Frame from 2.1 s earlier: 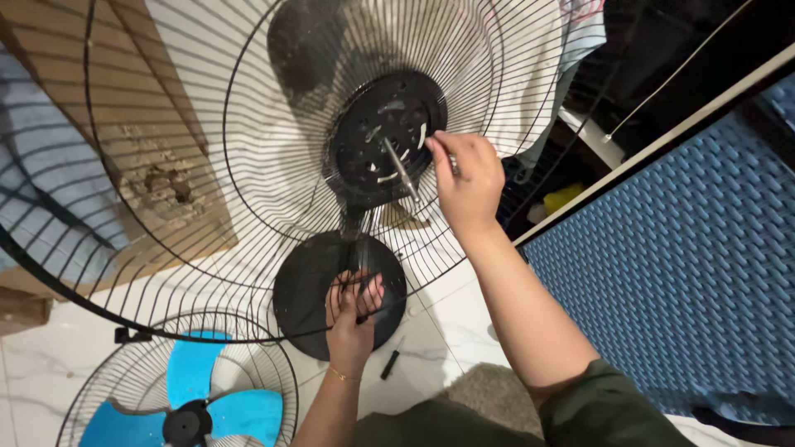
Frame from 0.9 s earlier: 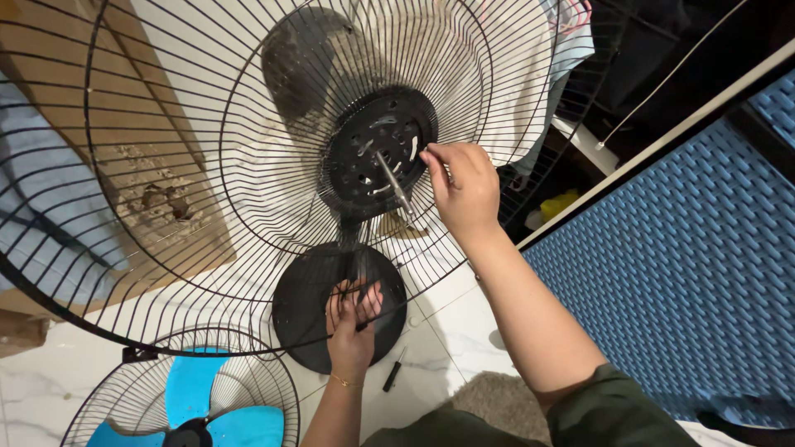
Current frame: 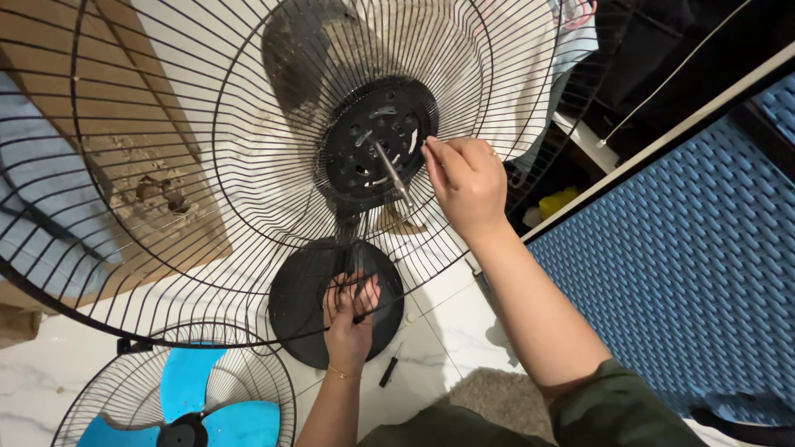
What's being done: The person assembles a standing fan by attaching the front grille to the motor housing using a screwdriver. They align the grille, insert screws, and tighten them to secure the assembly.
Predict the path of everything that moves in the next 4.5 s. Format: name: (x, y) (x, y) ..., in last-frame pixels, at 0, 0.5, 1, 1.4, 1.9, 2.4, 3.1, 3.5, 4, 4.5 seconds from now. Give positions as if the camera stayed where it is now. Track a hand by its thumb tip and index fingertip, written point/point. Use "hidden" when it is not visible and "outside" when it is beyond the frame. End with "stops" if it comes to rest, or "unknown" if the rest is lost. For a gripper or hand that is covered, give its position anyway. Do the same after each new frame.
black wire rear fan grille: (365, 155) (367, 157) (363, 155) (363, 159) (342, 167) (303, 168) (329, 163) (359, 167) (276, 173) (278, 182)
small silver screw: (425, 142) (423, 145) (425, 149) (430, 152) (450, 154) (450, 154) (450, 154) (450, 154) (450, 154) hidden
left hand: (342, 294)/(346, 277) (341, 296)/(344, 277) (339, 295)/(344, 277) (341, 295)/(344, 278) (335, 296)/(336, 280) (334, 304)/(323, 286) (350, 305)/(342, 290) (340, 294)/(339, 279) (294, 302)/(295, 291) unknown
right hand: (425, 151)/(430, 143) (425, 152)/(430, 141) (426, 156)/(434, 150) (427, 154)/(438, 155) (595, 193)/(609, 168) (563, 344)/(554, 331) (542, 389)/(551, 392) (481, 330)/(488, 336) (450, 234)/(468, 234) (385, 191)/(370, 189)

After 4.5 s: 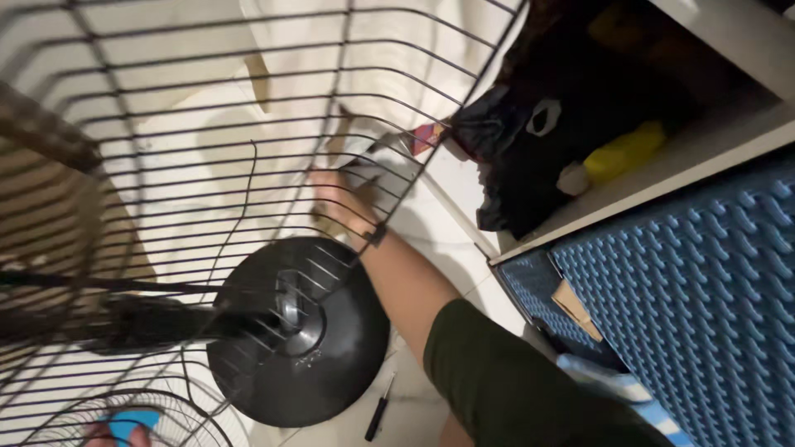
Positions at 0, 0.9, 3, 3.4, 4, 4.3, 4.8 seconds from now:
black wire rear fan grille: (90, 226) (140, 227) hidden hidden outside outside outside
right hand: (320, 183)/(304, 181) (364, 149)/(362, 143) (555, 446)/(566, 424) (533, 395)/(538, 393) (459, 326)/(454, 324) (477, 339)/(469, 334) unknown

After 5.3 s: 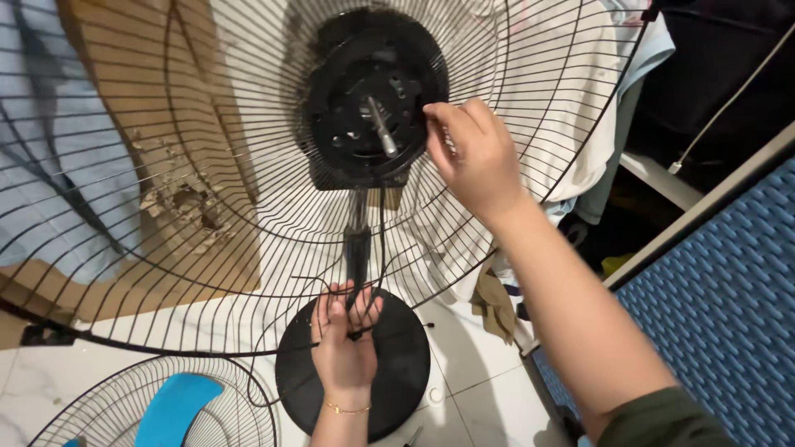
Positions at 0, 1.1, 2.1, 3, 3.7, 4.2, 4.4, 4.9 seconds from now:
black wire rear fan grille: (360, 118) (365, 117) (370, 122) (359, 118) (343, 112) (323, 113) (314, 111) (308, 110)
small silver screw: (427, 114) (441, 118) (439, 127) (429, 111) (429, 111) (413, 116) (408, 118) (395, 123)
left hand: (332, 303)/(336, 285) (336, 306)/(341, 287) (339, 308)/(341, 287) (380, 308)/(374, 285) (417, 182)/(421, 152) (416, 130)/(406, 103) (396, 140)/(398, 112) (403, 127)/(390, 125)
right hand: (432, 124)/(431, 107) (443, 126)/(452, 115) (441, 136)/(446, 123) (558, 198)/(522, 201) (543, 212)/(507, 215) (518, 222)/(484, 221) (513, 219)/(482, 219) (509, 221)/(476, 221)

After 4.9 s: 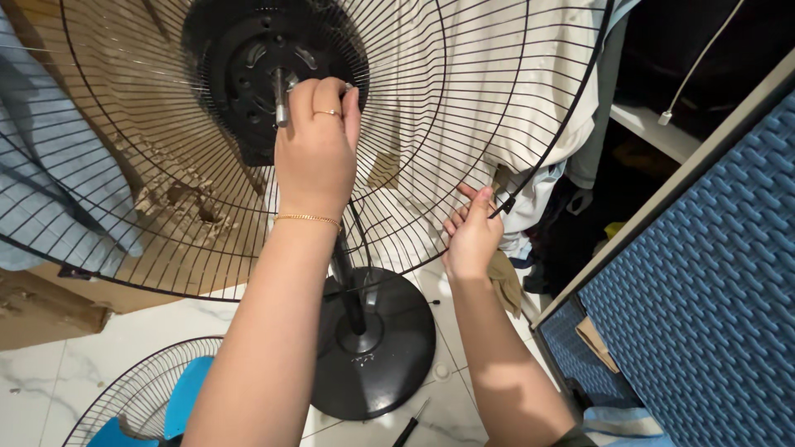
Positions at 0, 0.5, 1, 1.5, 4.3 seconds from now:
black wire rear fan grille: (273, 81) (271, 83) (265, 88) (239, 138) (118, 425)
black fan motor housing: (276, 60) (276, 60) (276, 60) (276, 60) (233, 117)
left hand: (356, 91)/(341, 89) (352, 93)/(345, 87) (338, 87)/(334, 106) (323, 132)/(317, 132) (149, 432)/(130, 436)
right hand: (491, 188)/(460, 190) (490, 187)/(458, 189) (492, 187)/(461, 187) (502, 203)/(471, 205) (357, 141)/(360, 159)

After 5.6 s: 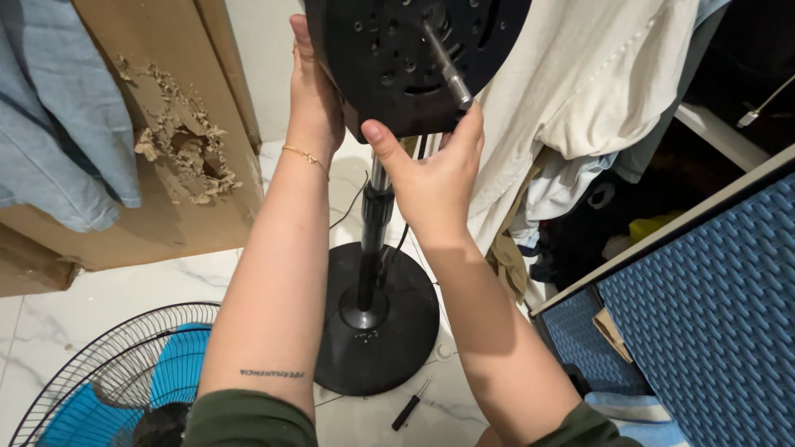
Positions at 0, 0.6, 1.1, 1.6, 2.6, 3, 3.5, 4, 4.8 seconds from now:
black-handled screwdriver: (410, 406) (410, 406) (410, 406) (410, 406) (410, 406) (410, 406) (410, 406) (414, 413) (508, 373)
black fan motor housing: (412, 56) (412, 50) (400, 51) (393, 48) (391, 37) (389, 43) (395, 74) (401, 104) outside
left hand: (291, 30)/(339, 15) (326, 99)/(309, 10) (349, 106)/(333, 22) (348, 103)/(322, 27) (362, 96)/(348, 64) (360, 97)/(341, 62) unknown
right hand: (366, 130)/(457, 85) (387, 124)/(452, 73) (461, 92)/(447, 75) (471, 94)/(441, 97) (445, 89)/(441, 76) (455, 103)/(446, 92) (453, 326)/(449, 330) (407, 394)/(416, 392) (502, 376)/(491, 385)

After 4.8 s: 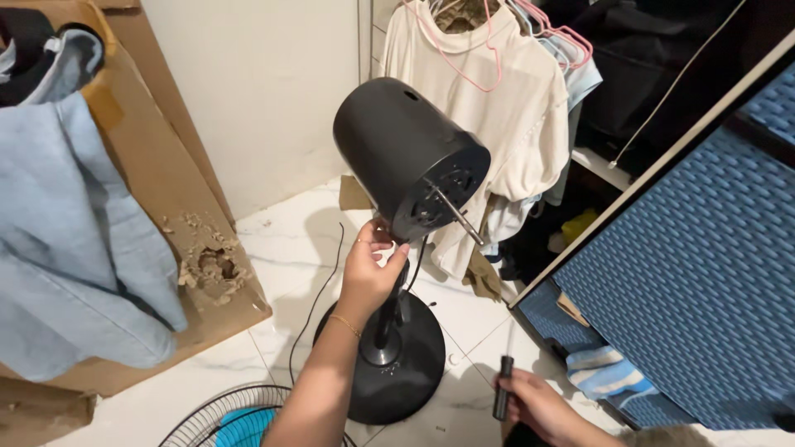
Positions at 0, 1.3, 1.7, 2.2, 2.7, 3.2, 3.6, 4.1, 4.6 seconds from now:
black-handled screwdriver: (504, 375) (742, 378) outside outside outside outside (532, 404) (485, 366) (495, 358)
black fan motor housing: (410, 155) (387, 158) (387, 158) (387, 158) (387, 158) (387, 158) (387, 158) (392, 163) (399, 170)
left hand: (408, 247)/(386, 218) (530, 383)/(513, 348) (552, 412)/(542, 371) (539, 417)/(535, 371) (529, 421)/(527, 380) (444, 357)/(441, 337) (332, 205)/(299, 184) (365, 91)/(326, 82) (396, 117)/(356, 99)
right hand: (502, 377)/(497, 385) (541, 294)/(515, 280) (580, 312)/(563, 274) (563, 313)/(538, 284) (558, 331)/(522, 280) (464, 391)/(448, 392) (452, 328)/(439, 328) (447, 325)/(434, 327) (444, 318)/(431, 322)

